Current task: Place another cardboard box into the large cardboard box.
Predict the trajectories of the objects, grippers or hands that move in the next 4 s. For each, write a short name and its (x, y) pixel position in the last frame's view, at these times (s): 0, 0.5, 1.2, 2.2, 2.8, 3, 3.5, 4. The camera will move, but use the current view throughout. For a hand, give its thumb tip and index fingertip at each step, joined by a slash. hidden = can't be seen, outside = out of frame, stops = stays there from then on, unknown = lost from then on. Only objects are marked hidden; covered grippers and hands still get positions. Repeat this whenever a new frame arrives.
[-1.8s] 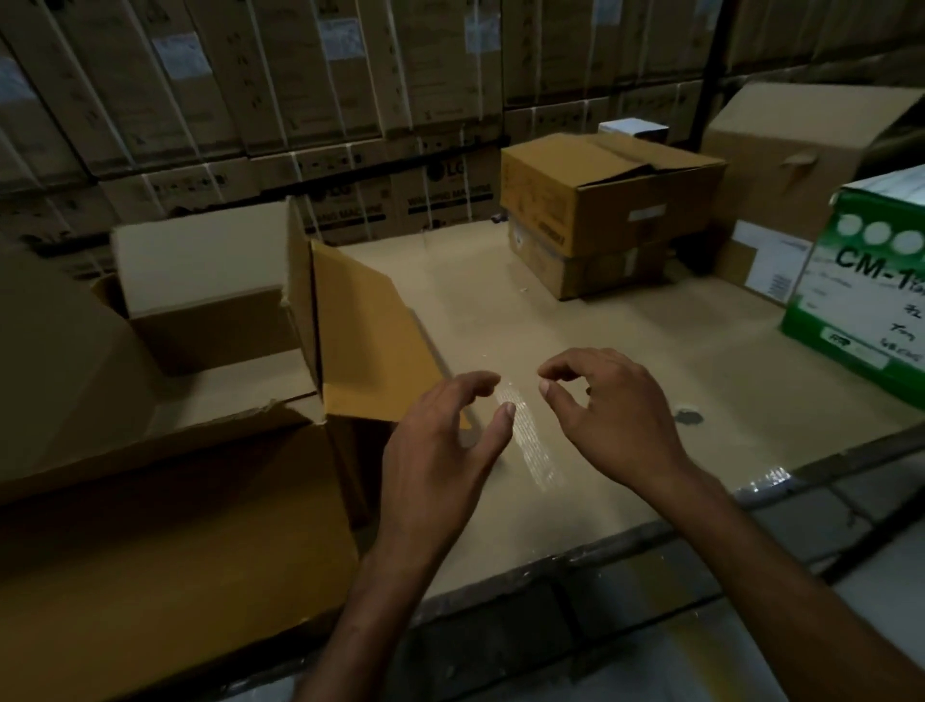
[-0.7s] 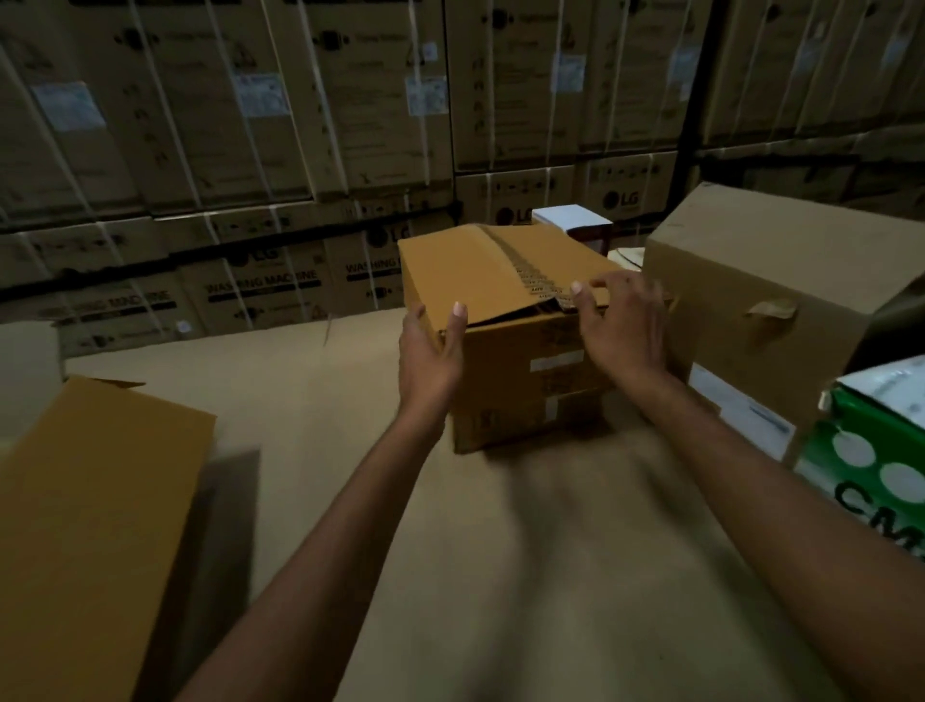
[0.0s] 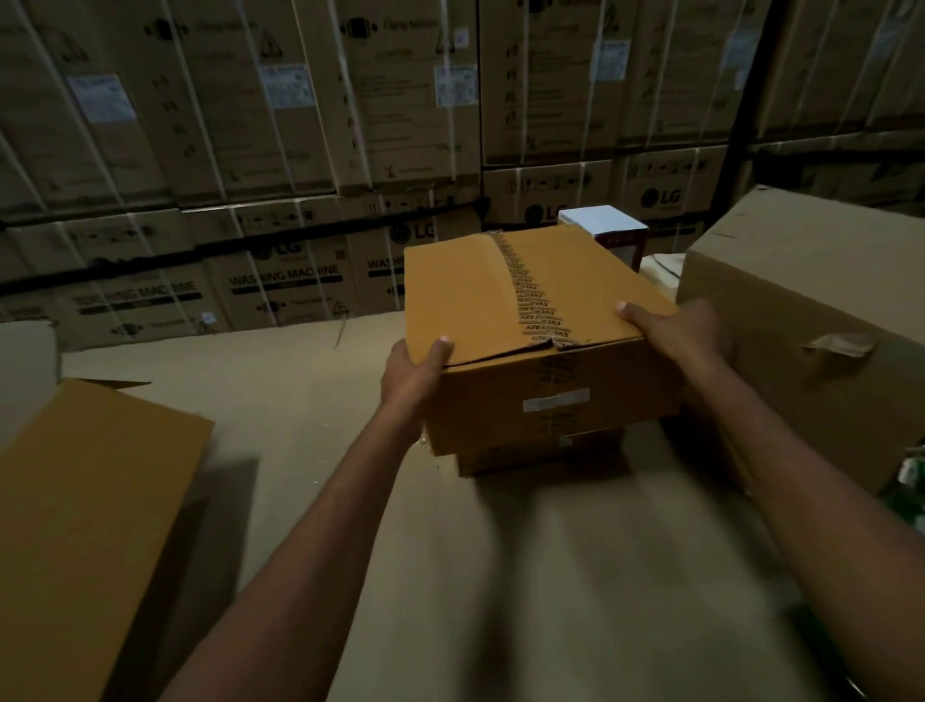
orange-brown cardboard box with printed tape: (535, 333) (371, 354) hidden hidden hidden hidden hidden hidden
left hand: (441, 335)/(419, 339) (253, 431)/(222, 375) unknown
right hand: (620, 301)/(666, 318) (561, 403)/(651, 346) outside/(404, 461) unknown

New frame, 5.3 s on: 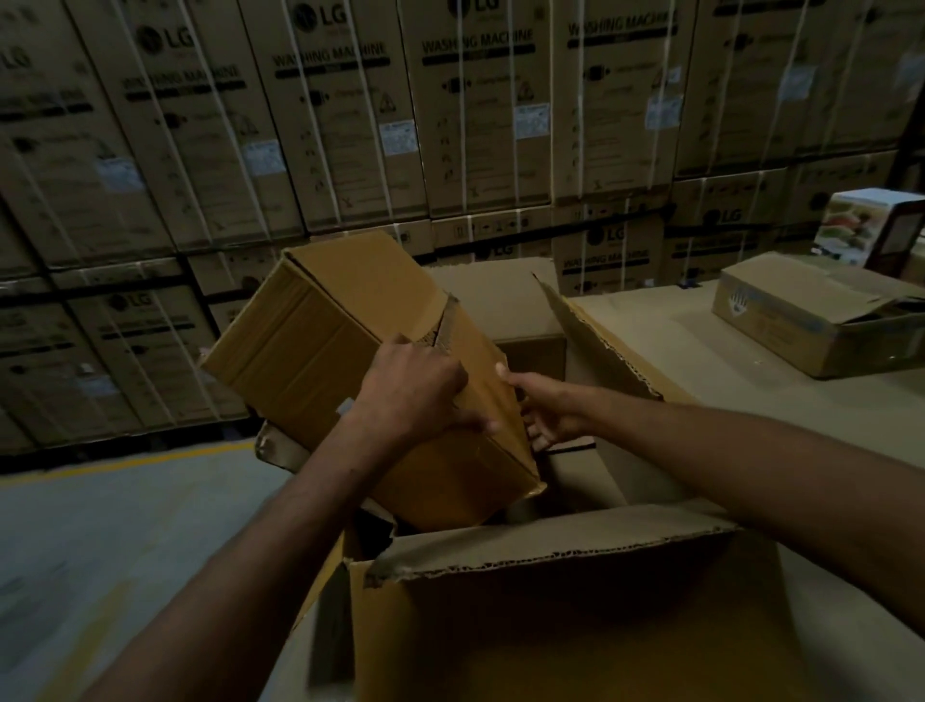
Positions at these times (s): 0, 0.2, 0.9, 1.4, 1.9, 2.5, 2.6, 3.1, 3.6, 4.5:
orange-brown cardboard box with printed tape: (379, 365) (401, 385) (446, 359) (517, 378) (513, 415) (517, 432) (516, 430) (517, 427) (541, 417) (509, 433)
left hand: (495, 427)/(446, 399) (449, 309)/(418, 302) (401, 226)/(365, 233) (439, 391)/(414, 392) (431, 434)/(412, 423) (447, 478)/(438, 456) (475, 479)/(475, 456) (568, 459)/(570, 417) (679, 457)/(692, 407) (359, 381)/(367, 377)
right hand: (489, 373)/(504, 417) (487, 385)/(501, 409) (534, 329)/(535, 357) (568, 376)/(602, 340) (568, 401)/(590, 380) (550, 443)/(563, 418) (527, 457)/(526, 419) (540, 407)/(535, 387) (671, 379)/(668, 361) (418, 409)/(372, 371)

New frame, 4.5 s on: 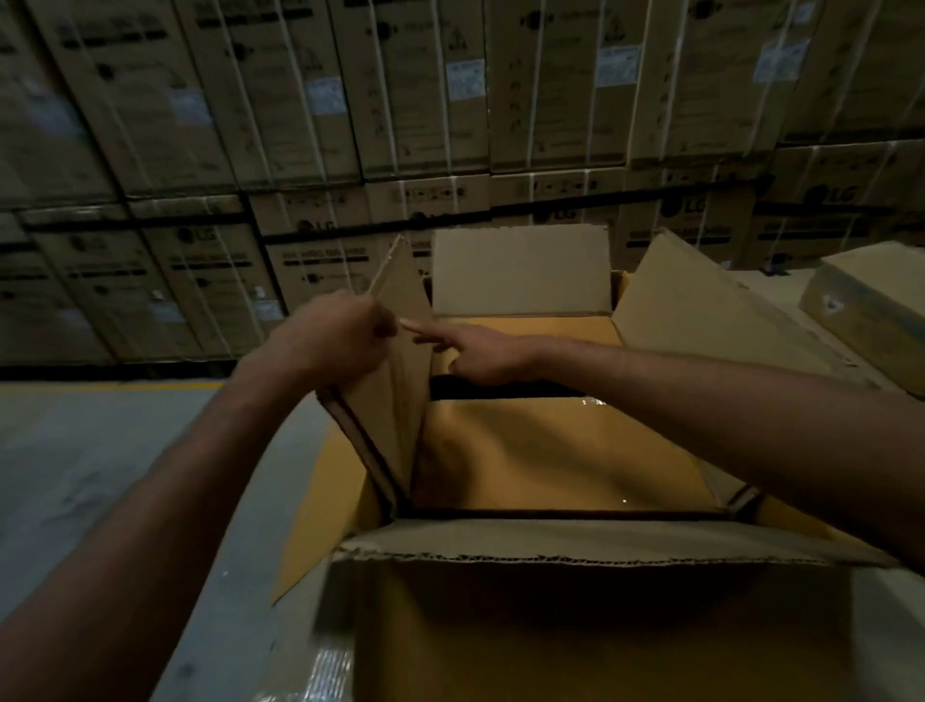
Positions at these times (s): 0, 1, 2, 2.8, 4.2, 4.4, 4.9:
orange-brown cardboard box with printed tape: (542, 420) (556, 437) (542, 434) (538, 403) (543, 416) stops
left hand: (386, 344)/(395, 340) (497, 385)/(465, 427) (496, 425)/(489, 381) (483, 302)/(470, 244) (451, 353)/(471, 297) (462, 350)/(466, 323) (480, 383)/(468, 363)
right hand: (447, 381)/(403, 334) (573, 398)/(578, 419) (616, 425)/(610, 401) (579, 302)/(571, 244) (602, 326)/(599, 298) (588, 332)/(591, 317) (687, 384)/(677, 363)

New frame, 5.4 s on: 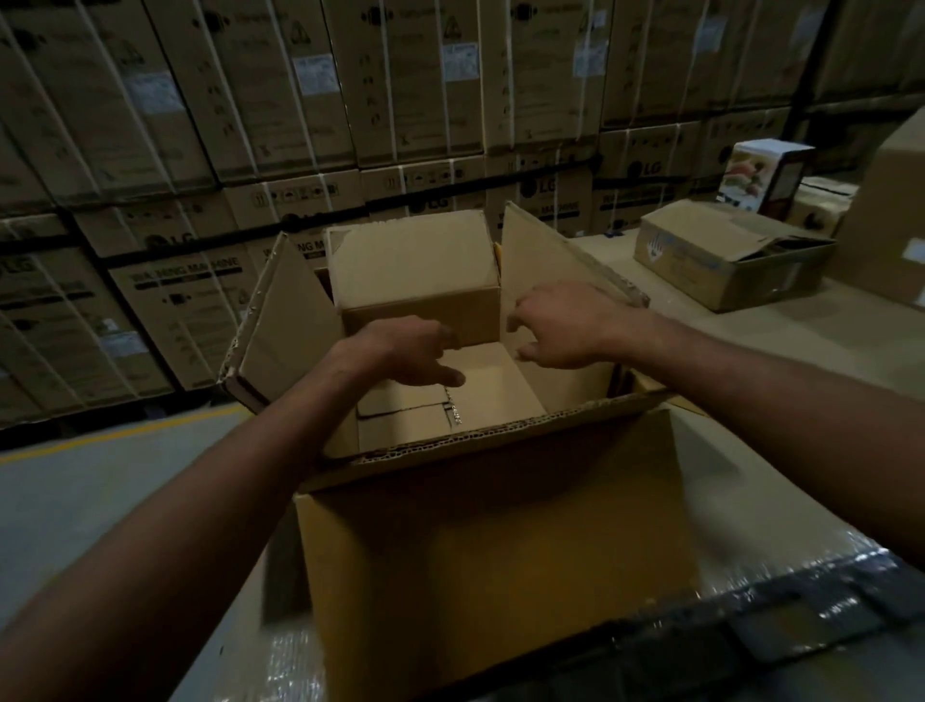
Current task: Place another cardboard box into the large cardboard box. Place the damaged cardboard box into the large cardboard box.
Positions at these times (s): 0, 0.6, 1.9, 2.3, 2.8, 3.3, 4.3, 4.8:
orange-brown cardboard box with printed tape: (441, 369) (475, 349) (456, 357) stops
damaged cardboard box with torn flaps: (730, 255) (730, 255) (730, 255) (721, 259) (693, 278) (709, 283) (744, 217) (853, 130)
left hand: (467, 379)/(461, 343) (612, 347)/(597, 317) (877, 270)/(848, 264) (814, 240)/(798, 233) (752, 243)/(718, 249) (758, 253)/(735, 251) (797, 231)/(715, 239) outside
right hand: (514, 353)/(512, 330) (643, 330)/(623, 317) (874, 274)/(867, 268) (843, 233)/(837, 239) (787, 240)/(809, 234) (817, 237)/(831, 233) outside outside

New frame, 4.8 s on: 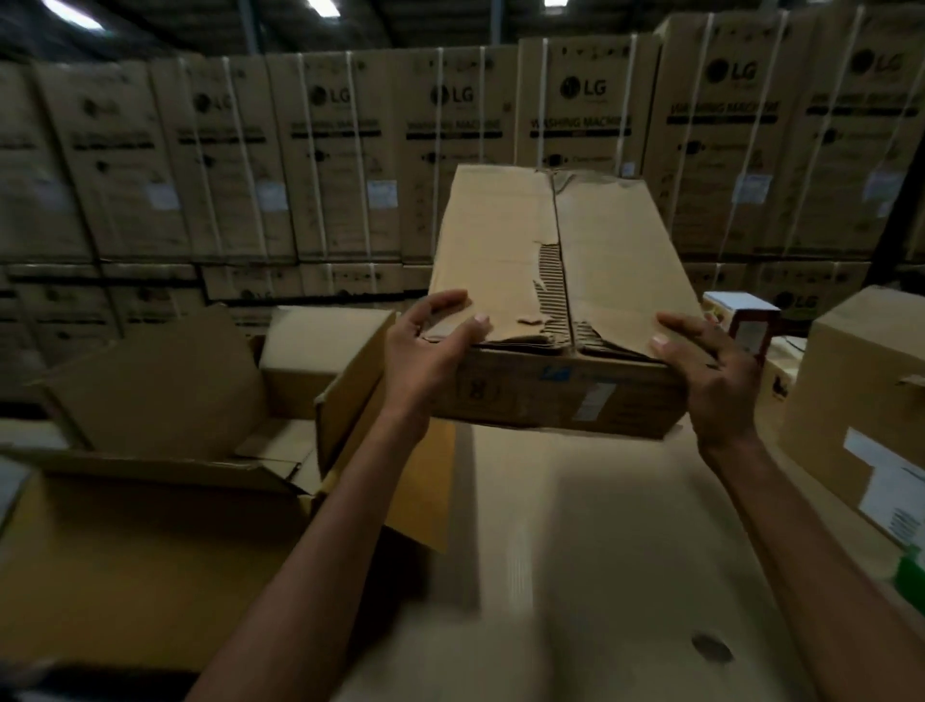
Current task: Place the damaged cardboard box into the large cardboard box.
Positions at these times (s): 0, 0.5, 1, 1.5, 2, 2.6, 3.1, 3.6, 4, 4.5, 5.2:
orange-brown cardboard box with printed tape: (253, 412) (253, 412) (253, 412) (253, 412) (253, 412) (253, 412) (253, 412) (286, 419) (297, 411) (253, 413) (253, 413)
damaged cardboard box with torn flaps: (556, 297) (274, 193) (171, 284) (216, 404) (232, 419) (214, 422) (194, 421) (211, 425) (242, 426) (235, 419) (253, 433)
left hand: (477, 311)/(461, 286) (151, 190)/(148, 170) (76, 259)/(81, 253) (158, 351)/(173, 362) (166, 452)/(203, 445) (200, 382)/(224, 376) (151, 367)/(164, 368) (218, 426)/(245, 422) (249, 435)/(280, 415) (282, 407)/(309, 396) (237, 436)/(244, 441)
right hand: (656, 332)/(656, 310) (367, 211)/(383, 191) (232, 272)/(249, 268) (275, 365)/(290, 380) (263, 460)/(285, 445) (219, 394)/(218, 397) (190, 433)/(199, 427) (257, 409)/(259, 411) (323, 389)/(330, 386) (298, 371)/(305, 380) (283, 419)/(299, 428)

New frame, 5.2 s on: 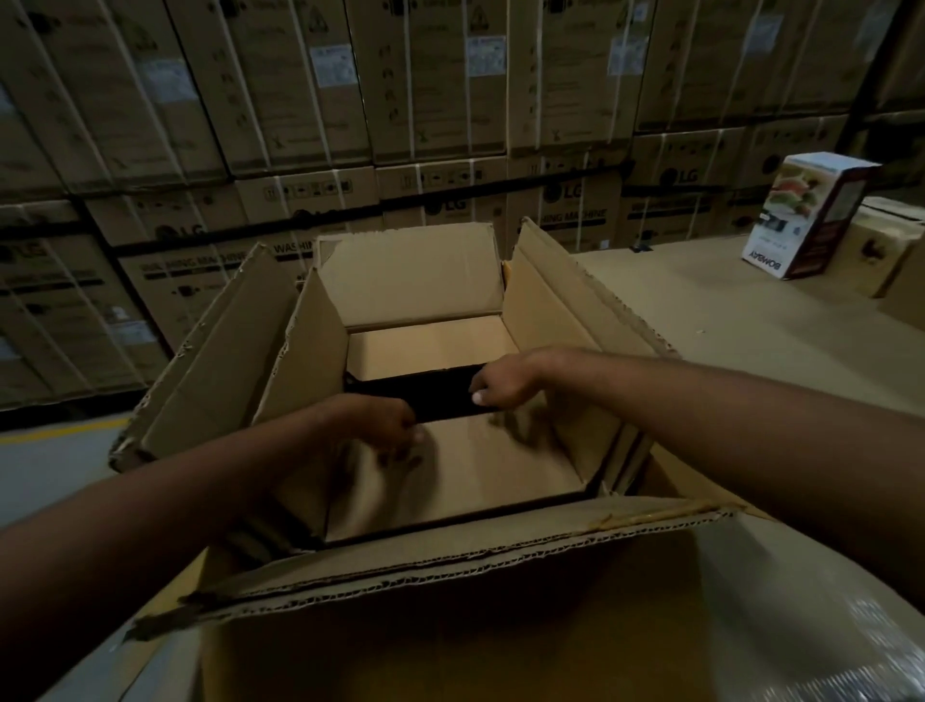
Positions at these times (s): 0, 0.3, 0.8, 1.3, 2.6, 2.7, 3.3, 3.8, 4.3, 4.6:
orange-brown cardboard box with printed tape: (441, 398) (441, 398) (441, 398) (441, 398) (441, 398) (441, 398) (425, 411) (415, 417) stops
damaged cardboard box with torn flaps: (441, 427) (439, 424) (437, 438) (433, 443) (437, 430) (439, 427) (428, 426) (427, 432) (422, 428) (418, 427)
left hand: (411, 436)/(410, 438) (413, 375)/(391, 405) (376, 503)/(389, 471) (398, 411)/(406, 348) (358, 355)/(371, 310) (359, 356)/(369, 313) (286, 333)/(270, 286) (260, 303)/(250, 285) (290, 310)/(276, 297) (329, 324)/(299, 319)
right hand: (479, 399)/(489, 405) (477, 372)/(493, 388) (527, 461)/(500, 437) (466, 390)/(451, 337) (496, 358)/(459, 305) (491, 355)/(461, 306) (531, 319)/(532, 287) (544, 309)/(537, 282) (536, 309)/(536, 286) (533, 309)/(533, 290)

